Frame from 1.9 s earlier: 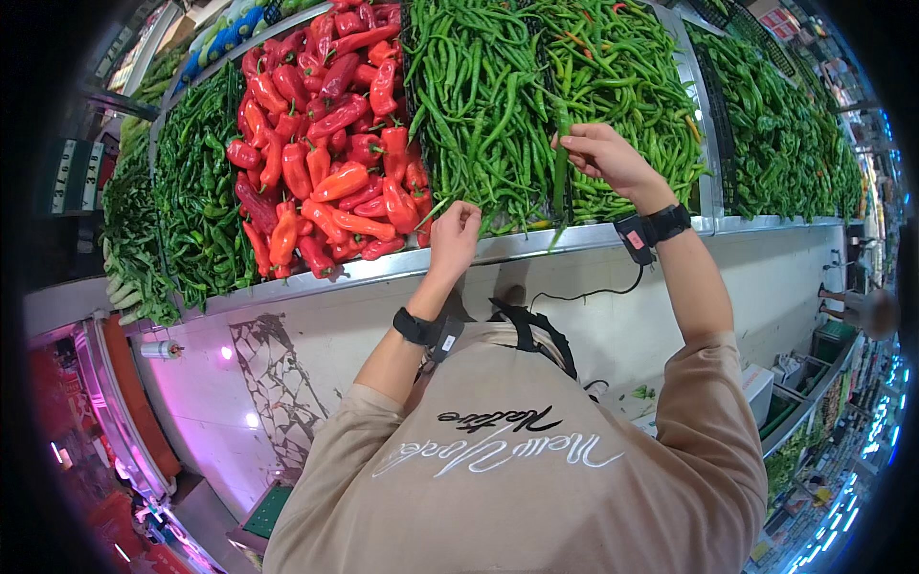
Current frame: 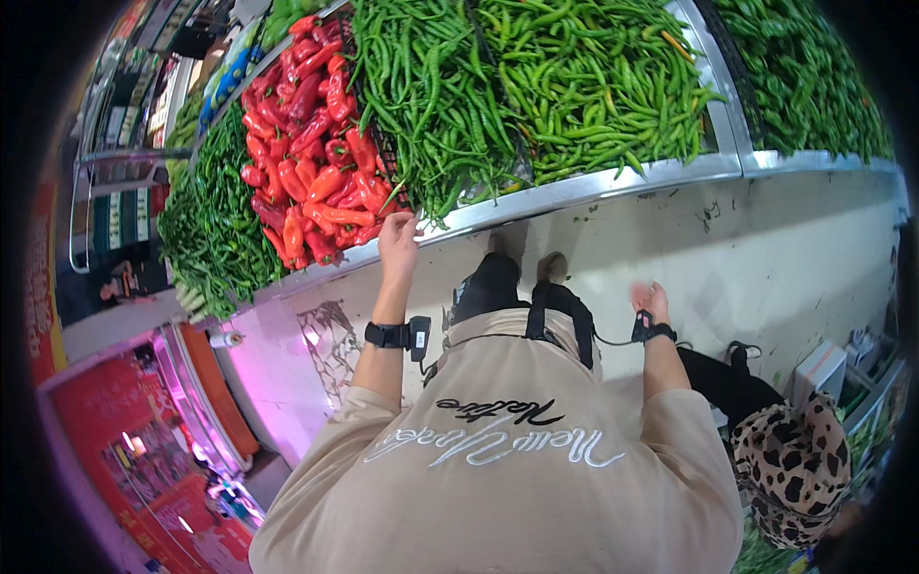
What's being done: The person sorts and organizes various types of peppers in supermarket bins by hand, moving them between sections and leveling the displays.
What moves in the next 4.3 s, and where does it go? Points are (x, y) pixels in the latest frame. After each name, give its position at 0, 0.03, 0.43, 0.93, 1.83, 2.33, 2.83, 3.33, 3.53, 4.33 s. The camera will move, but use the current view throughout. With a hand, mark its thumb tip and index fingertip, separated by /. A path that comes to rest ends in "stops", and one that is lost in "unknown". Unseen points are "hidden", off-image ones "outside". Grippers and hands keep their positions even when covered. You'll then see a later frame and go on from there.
bunch of long green peppers: hidden hidden hidden hidden (406, 113) (394, 111) (385, 98) (394, 101) stops
left hand: (413, 220)/(413, 217) (418, 217)/(417, 214) (430, 154)/(409, 144) (471, 81)/(433, 47) (413, 127)/(404, 111) (406, 118)/(398, 115) (397, 97)/(399, 104) (408, 105)/(403, 105) stops
right hand: (651, 279)/(641, 279) (654, 279)/(645, 278) (631, 208)/(625, 222) (519, 145)/(518, 122) (439, 69)/(489, 28) (410, 98)/(437, 59) (416, 134)/(401, 111) (443, 94)/(471, 77) (412, 118)/(437, 79) (468, 51)/(466, 48)

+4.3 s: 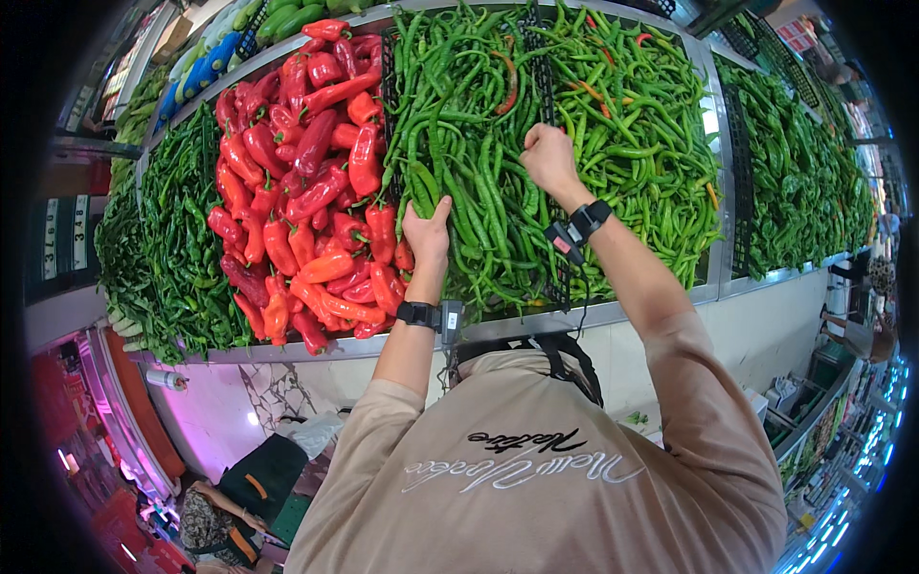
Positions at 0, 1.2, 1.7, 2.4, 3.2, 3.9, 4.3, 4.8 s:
bunch of long green peppers: (424, 187) (427, 190) (431, 189) (418, 195) (426, 188) (431, 222) hidden hidden
left hand: (447, 197)/(432, 191) (452, 197)/(433, 195) (452, 198)/(435, 196) (445, 200)/(427, 190) (449, 200)/(432, 196) (454, 235)/(426, 227) (468, 199)/(428, 166) (483, 157)/(471, 125)
right hand: (528, 153)/(526, 149) (444, 170)/(450, 122) (488, 105)/(508, 70) (432, 165)/(450, 109) (499, 125)/(514, 102) (528, 122)/(522, 103) (499, 107)/(487, 88) (534, 108)/(522, 86)

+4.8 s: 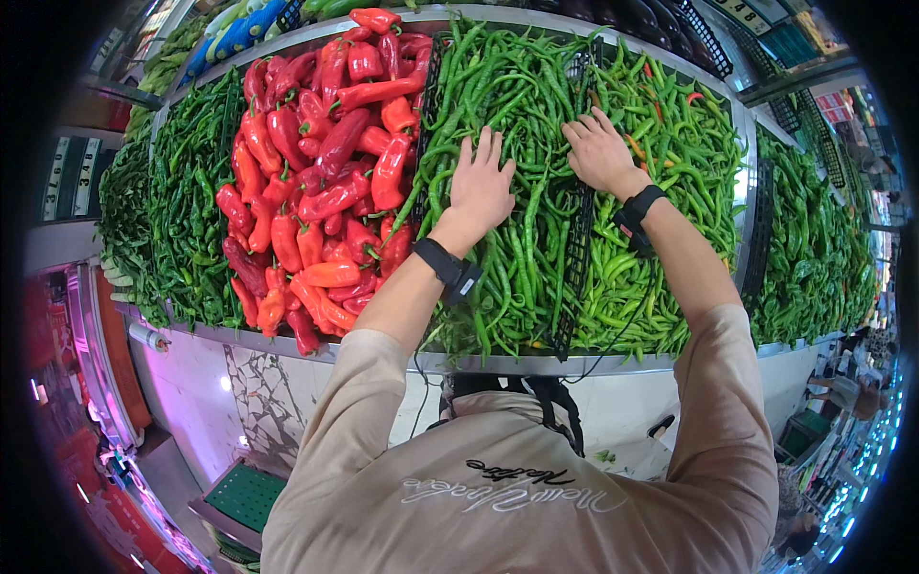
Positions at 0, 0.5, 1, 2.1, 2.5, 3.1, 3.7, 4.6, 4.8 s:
left hand: (511, 193)/(506, 156) (498, 185)/(489, 152) (490, 180)/(486, 151) (498, 179)/(491, 154) (498, 179)/(494, 152) unknown
right hand: (573, 151)/(565, 125) (545, 173)/(542, 161) (549, 169)/(542, 156) (519, 118)/(526, 112) (519, 108)/(525, 102) (511, 120)/(521, 106) (516, 121)/(526, 96) (490, 163)/(505, 165) (499, 163)/(511, 164)

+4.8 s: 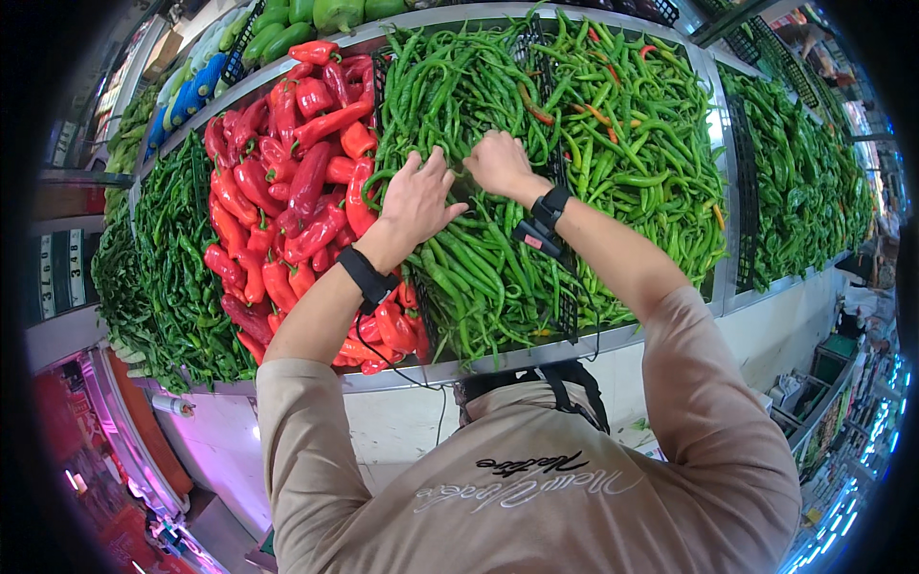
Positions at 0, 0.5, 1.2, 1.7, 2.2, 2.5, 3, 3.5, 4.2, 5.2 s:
wrinkled green pepper: hidden hidden hidden hidden hidden (631, 244) (658, 316) (716, 334) (672, 343) (663, 352)
slender green chili: hidden hidden hidden hidden hidden hidden hidden hidden (551, 334) (569, 344)
left hand: (465, 207)/(442, 172) (469, 203)/(447, 172) (469, 200)/(452, 172) (468, 197)/(453, 170) (467, 196)/(454, 169) (467, 219)/(454, 192) (523, 360)/(530, 336) (579, 367)/(582, 358) (550, 352)/(533, 355) (571, 333)/(567, 345)
right hand: (468, 163)/(480, 161) (469, 112)/(466, 107) (460, 115)/(464, 107) (490, 120)/(490, 113) (535, 142)/(534, 148) (643, 232)/(644, 244) (680, 306)/(677, 322) (737, 330)/(732, 325) (694, 333)/(689, 329) (680, 345)/(675, 349)

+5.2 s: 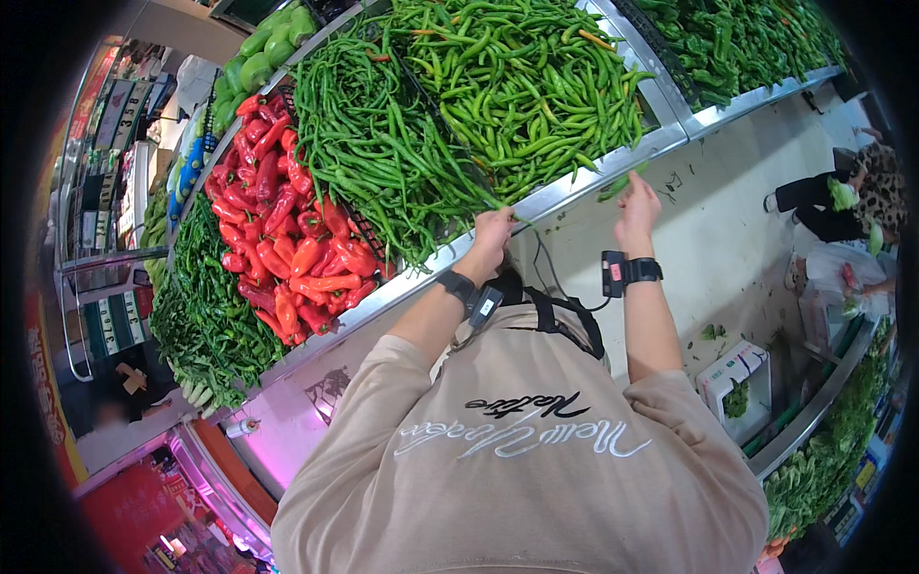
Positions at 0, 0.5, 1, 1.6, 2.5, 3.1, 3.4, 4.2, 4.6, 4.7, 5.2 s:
wrinkled green pepper: (616, 187) (621, 188) (561, 151) (655, 249) hidden hidden hidden hidden hidden hidden hidden
slender green chili: (514, 220) (449, 156) (455, 163) hidden hidden hidden hidden hidden hidden hidden hidden
left hand: (511, 208)/(513, 221) (464, 162)/(467, 178) (474, 168)/(482, 178) (402, 194)/(405, 199) (356, 243)/(367, 257) (369, 150)/(331, 163) (400, 138)/(350, 134) (406, 169)/(370, 164) (437, 163)/(399, 153) (439, 163)/(403, 152) (457, 160)/(435, 140)
right hand: (631, 171)/(628, 178) (636, 173)/(633, 181) (581, 128)/(580, 136) (664, 247)/(659, 256) (614, 240)/(613, 250) (511, 138)/(508, 129) (397, 116)/(393, 103) (388, 103)/(374, 86) (351, 129)/(339, 127) (351, 138)/(342, 133) (383, 106)/(365, 102)

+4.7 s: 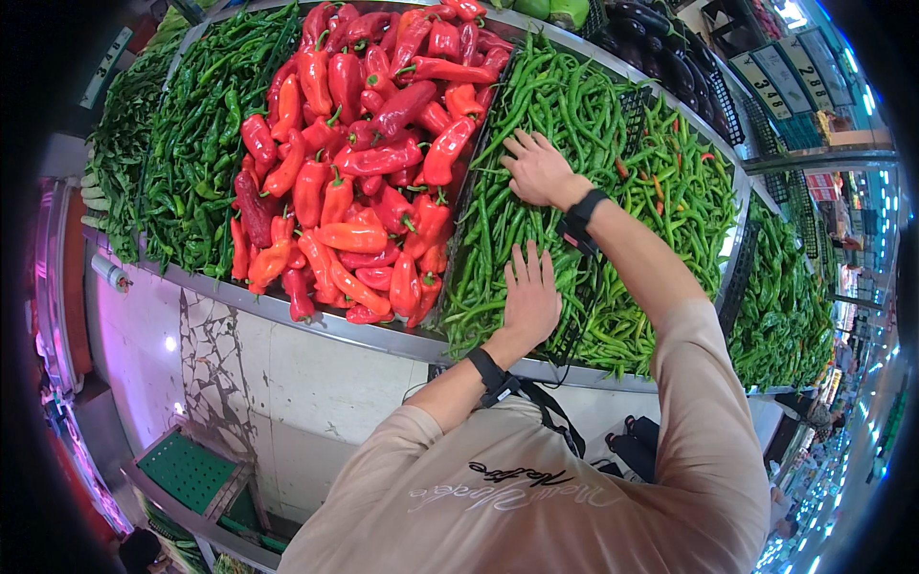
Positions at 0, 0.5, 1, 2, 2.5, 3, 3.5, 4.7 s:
left hand: (556, 293)/(542, 252) (570, 307)/(571, 271) (582, 312)/(580, 272) (513, 275)/(485, 257) (552, 304)/(526, 271) (560, 310)/(542, 269) (476, 273)/(465, 261) (473, 217)/(463, 186)
right hand: (512, 177)/(507, 159) (570, 195)/(561, 169) (586, 202)/(578, 172) (538, 189)/(532, 166) (575, 200)/(563, 176) (610, 206)/(634, 185) (515, 190)/(545, 168) (557, 69)/(566, 72)

